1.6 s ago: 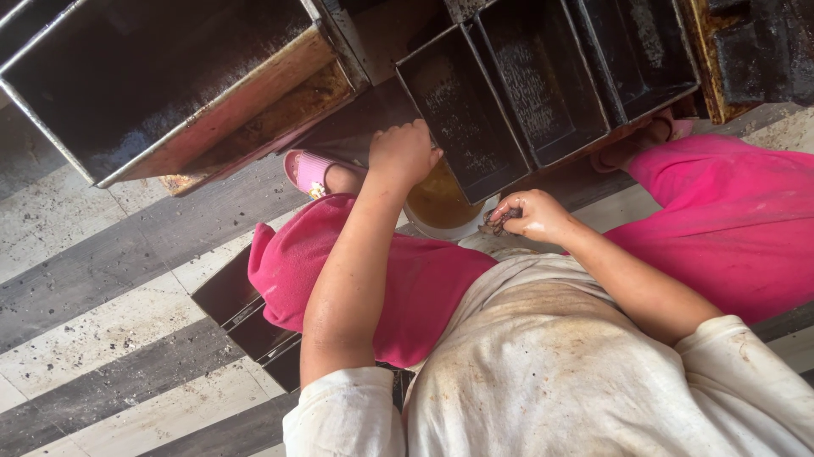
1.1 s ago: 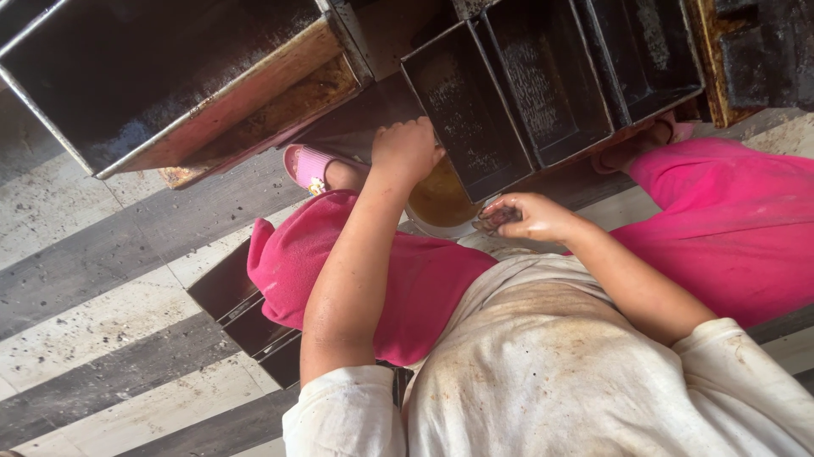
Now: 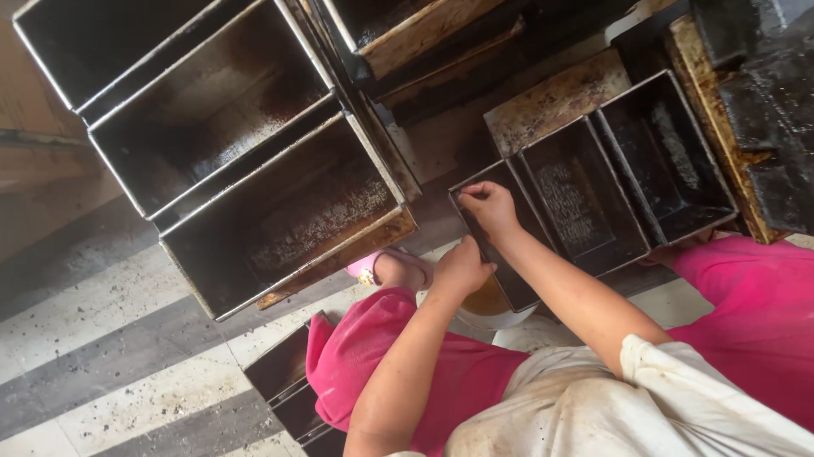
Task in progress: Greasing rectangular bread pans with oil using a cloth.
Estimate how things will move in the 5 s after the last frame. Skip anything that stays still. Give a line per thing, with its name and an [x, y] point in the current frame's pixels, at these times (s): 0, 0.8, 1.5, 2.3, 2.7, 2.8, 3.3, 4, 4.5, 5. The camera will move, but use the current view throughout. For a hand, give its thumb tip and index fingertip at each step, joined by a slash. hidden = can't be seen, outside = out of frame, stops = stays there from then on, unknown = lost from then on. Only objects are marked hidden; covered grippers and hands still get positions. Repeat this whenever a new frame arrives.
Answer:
small dark three-compartment bread pan: [585, 197] [586, 204] [583, 210] [582, 215] [579, 207] [550, 194] [529, 167] [580, 186] [582, 190] [583, 193]
oily crumpled cloth: [473, 197] [487, 198] [485, 247] [499, 281] hidden hidden hidden [545, 272] [519, 213] [506, 168]
left hand: [494, 267]/[473, 250] [494, 265]/[471, 247] [488, 265]/[468, 253] [480, 256]/[467, 253] [488, 254]/[481, 254] [482, 240]/[476, 241] [484, 225]/[486, 220] [481, 239]/[480, 236] [478, 241]/[479, 235] [481, 238]/[476, 230]
right hand: [459, 195]/[462, 191] [488, 180]/[495, 164] [484, 259]/[477, 247] [506, 292]/[496, 286] [517, 277]/[510, 278] [515, 273]/[512, 268] [554, 231]/[553, 229] [548, 267]/[547, 258] [535, 221]/[533, 211] [513, 192]/[515, 180]

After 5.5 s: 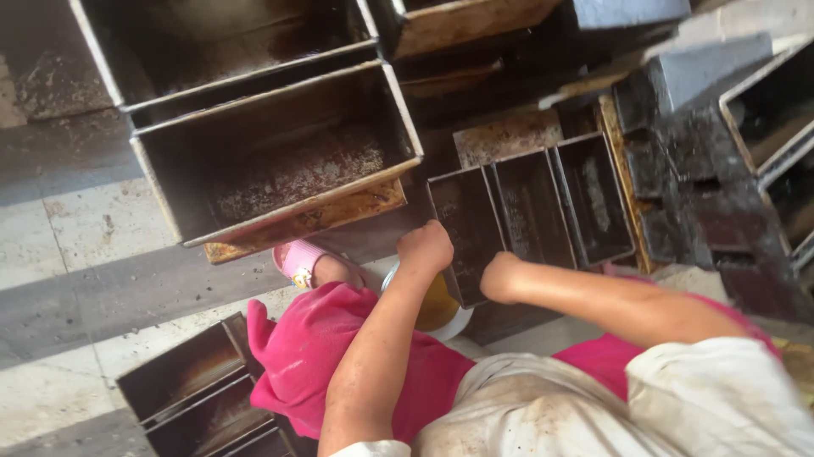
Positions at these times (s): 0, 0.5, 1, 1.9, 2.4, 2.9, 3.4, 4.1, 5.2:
oily crumpled cloth: [496, 195] [541, 199] [496, 177] [503, 185] hidden hidden hidden hidden [518, 196]
left hand: [439, 244]/[432, 238] [446, 244]/[428, 237] [443, 248]/[425, 239] [445, 245]/[426, 237] [442, 238]/[427, 236] [440, 231]/[423, 230] [437, 230]/[420, 230] stops
right hand: [507, 294]/[503, 293] [563, 200]/[558, 189] [487, 178]/[490, 172] [503, 180]/[506, 165] [473, 215]/[497, 204] [498, 185]/[486, 176] [497, 265]/[507, 269] [542, 275]/[537, 277] [527, 222]/[531, 213]

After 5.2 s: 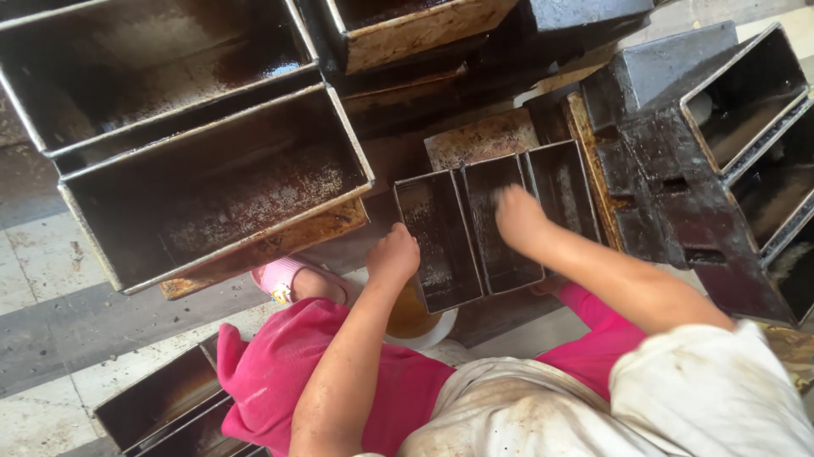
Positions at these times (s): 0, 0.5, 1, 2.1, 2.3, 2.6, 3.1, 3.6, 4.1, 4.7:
small dark three-compartment bread pan: [501, 225] [502, 219] [501, 215] [484, 208] [478, 209] [482, 208] [497, 191] [496, 191] stops
oily crumpled cloth: [499, 197] hidden hidden [512, 269] [513, 273] [516, 273] [518, 269] [521, 265] [524, 261] hidden
left hand: [413, 237]/[400, 237] [414, 236]/[400, 236] [417, 235]/[400, 235] [424, 203]/[399, 180] [480, 275]/[473, 271] [463, 273]/[438, 272] [456, 224]/[445, 216] [450, 218]/[441, 212] [445, 216]/[435, 212] [442, 217]/[417, 192]
right hand: [509, 223]/[512, 213] [497, 194]/[500, 190] [531, 273]/[527, 272] [507, 279]/[502, 264] [506, 283]/[503, 264] [506, 284]/[504, 269] [474, 265]/[464, 264] [487, 294]/[485, 295] [525, 262]/[535, 259] [491, 302]/[487, 302]

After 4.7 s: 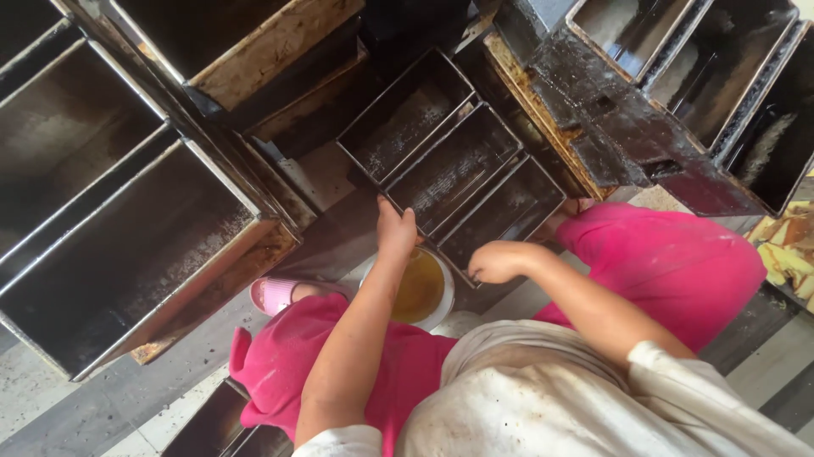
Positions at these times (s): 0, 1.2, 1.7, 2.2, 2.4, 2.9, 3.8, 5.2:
small dark three-compartment bread pan: [453, 169] [442, 161] [442, 158] stops
oily crumpled cloth: hidden [499, 177] [442, 238] hidden hidden hidden hidden [464, 245]
left hand: [407, 207]/[377, 189] [405, 202]/[373, 181] [403, 200]/[372, 176] [403, 199]/[370, 177] [403, 198]/[370, 178] [401, 197]/[368, 176] stops
right hand: [486, 274]/[484, 275] [496, 149]/[497, 153] [439, 238]/[431, 235] [502, 178]/[502, 164] [520, 185]/[519, 178] [515, 186]/[517, 183] [500, 191]/[502, 183] [471, 246]/[460, 239]

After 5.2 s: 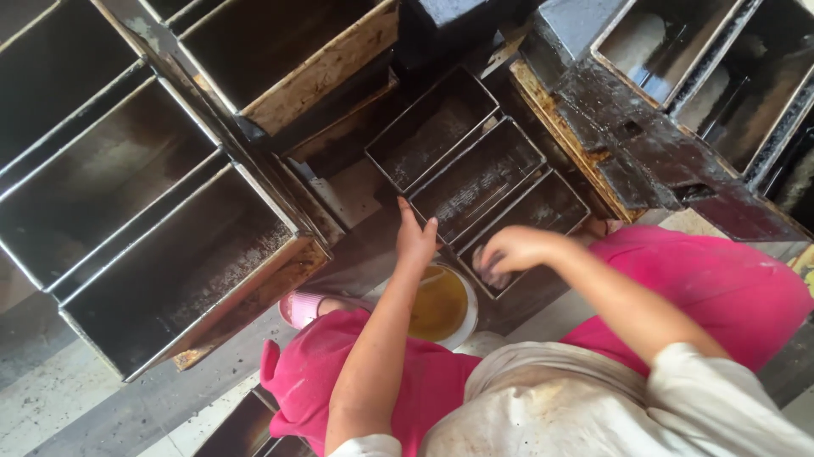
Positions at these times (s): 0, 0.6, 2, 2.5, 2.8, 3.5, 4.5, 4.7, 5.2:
small dark three-compartment bread pan: [477, 182] [474, 173] [473, 182] [461, 176] [468, 165] [474, 170] [455, 162] [471, 160] outside
oily crumpled cloth: [491, 269] hidden [461, 192] hidden hidden hidden [507, 218] [557, 245] [574, 263]
left hand: [433, 220]/[396, 196] [436, 218]/[400, 194] [441, 214]/[405, 189] [439, 211]/[402, 186] [444, 211]/[409, 186] [430, 213]/[398, 186] [397, 198]/[366, 174] [403, 196]/[368, 170] [748, 240]/outside
right hand: [499, 271]/[487, 263] [475, 187]/[480, 178] [474, 192]/[463, 195] [455, 120]/[459, 118] [444, 137]/[448, 133] [444, 139]/[446, 135] [517, 216]/[511, 199] [569, 246]/[564, 228] [585, 256]/[570, 244]

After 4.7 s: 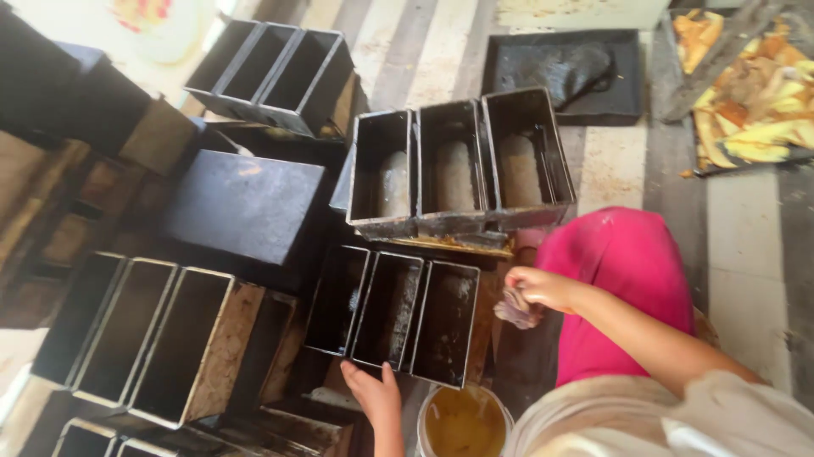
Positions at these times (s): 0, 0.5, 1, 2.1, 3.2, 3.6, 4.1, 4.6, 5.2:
small dark three-compartment bread pan: [388, 311] [457, 287] stops
oily crumpled cloth: [516, 307] [545, 309] [555, 302] [563, 297] [546, 259] [524, 272] [459, 223] [527, 255] [549, 374]
large deep three-compartment bread pan: [453, 163] [453, 163] [502, 133] [447, 157] [422, 163] [416, 165] [296, 149] [300, 162] hidden
left hand: [382, 360]/[341, 364] [582, 229]/[567, 176] [637, 181]/[621, 188] [525, 235]/[513, 237] [502, 228]/[483, 230] [495, 228]/[491, 231] [339, 211]/[326, 205] [443, 353]/[418, 333] [466, 437]/[446, 426]
right hand: [525, 301]/[510, 291] [548, 296]/[528, 297] [542, 291]/[523, 273] [564, 291]/[549, 291] [548, 236]/[522, 203] [519, 252]/[489, 223] [460, 202]/[438, 190] [528, 237]/[508, 231] [551, 367]/[527, 355]

